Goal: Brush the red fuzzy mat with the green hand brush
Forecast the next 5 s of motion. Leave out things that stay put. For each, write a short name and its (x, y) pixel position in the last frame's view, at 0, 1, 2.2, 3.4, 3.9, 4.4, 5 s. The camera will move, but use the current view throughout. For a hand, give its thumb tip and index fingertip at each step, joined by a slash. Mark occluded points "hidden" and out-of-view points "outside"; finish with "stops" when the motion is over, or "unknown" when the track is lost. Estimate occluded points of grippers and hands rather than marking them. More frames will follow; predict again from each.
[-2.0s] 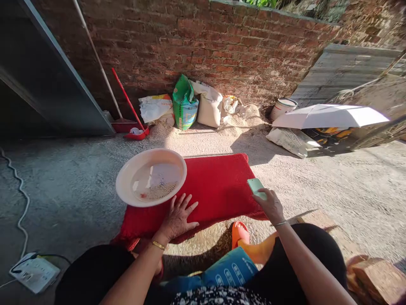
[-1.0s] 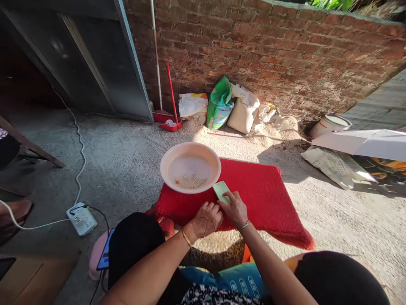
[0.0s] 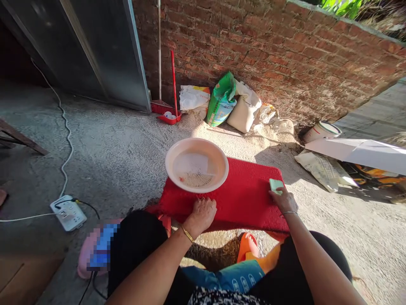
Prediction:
green hand brush: (277, 186) (289, 179) (276, 184) (276, 201) (301, 205) (302, 208) (246, 181)
left hand: (214, 208)/(211, 207) (220, 207)/(221, 201) (224, 208)/(225, 200) stops
right hand: (267, 189)/(273, 188) (278, 184)/(281, 182) (273, 193)/(276, 188) (279, 211)/(279, 206) (300, 207)/(298, 209) (302, 205)/(303, 207) (245, 190)/(247, 184)

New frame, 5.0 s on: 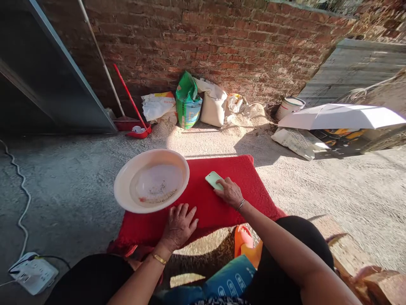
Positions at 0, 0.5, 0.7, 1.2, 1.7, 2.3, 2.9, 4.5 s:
green hand brush: (215, 180) (227, 170) (206, 175) (247, 168) (205, 159) (236, 165) (265, 171) (275, 188)
right hand: (215, 190)/(217, 184) (224, 176)/(228, 172) (207, 182)/(210, 176) (242, 172)/(247, 170) (201, 167)/(204, 162) (234, 172)/(237, 169) (260, 173)/(265, 173) (273, 195)/(273, 193)

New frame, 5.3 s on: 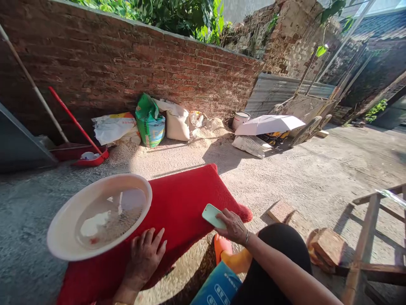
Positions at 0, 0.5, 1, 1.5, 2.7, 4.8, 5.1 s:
green hand brush: (214, 217) (215, 194) (215, 193) (180, 218) (232, 190) (199, 199) (200, 198)
right hand: (216, 227)/(217, 218) (212, 203)/(216, 196) (213, 200)/(217, 194) (181, 232)/(184, 220) (228, 195)/(234, 191) (198, 207)/(202, 199) (198, 207)/(201, 199)

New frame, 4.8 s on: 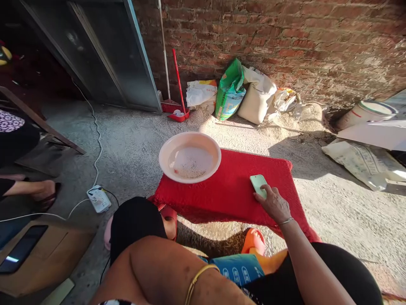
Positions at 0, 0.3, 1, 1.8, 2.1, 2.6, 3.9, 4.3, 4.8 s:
green hand brush: (259, 186) (260, 185) (240, 193) (307, 208) (252, 204) (284, 204) (271, 191) (237, 178) (235, 169)
right hand: (255, 193)/(261, 188) (256, 192)/(261, 187) (239, 203)/(242, 196) (296, 211)/(306, 211) (253, 215)/(257, 207) (278, 210)/(285, 207) (258, 192)/(268, 190) (235, 186)/(240, 181) (232, 177)/(237, 173)

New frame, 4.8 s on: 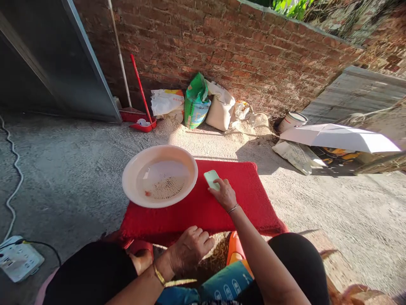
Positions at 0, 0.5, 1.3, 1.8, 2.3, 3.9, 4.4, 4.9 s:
green hand brush: (213, 180) (267, 180) (257, 173) (208, 161) (272, 175) hidden hidden (232, 204)
left hand: (205, 245)/(207, 246) (204, 238)/(210, 218) (201, 234)/(209, 218) (201, 237)/(209, 219) (202, 237)/(209, 218) (199, 231)/(209, 222) (199, 230)/(208, 220) (189, 239)/(190, 226)
right hand: (212, 189)/(215, 183) (261, 183)/(267, 183) (254, 175)/(259, 174) (207, 166)/(209, 162) (267, 180)/(271, 182) unknown

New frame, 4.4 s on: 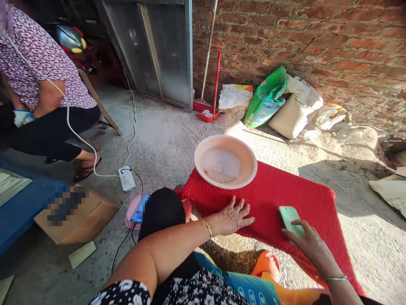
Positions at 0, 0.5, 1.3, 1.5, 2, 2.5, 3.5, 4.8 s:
green hand brush: hidden (287, 218) (256, 207) (238, 200) (253, 197) (332, 236) (260, 194) (318, 249)
left hand: (242, 222)/(253, 218) (233, 223)/(236, 214) (226, 233)/(220, 229) (232, 241)/(225, 236) (234, 231)/(234, 228) (237, 214)/(240, 202) (224, 214)/(238, 200) (225, 214)/(239, 201)

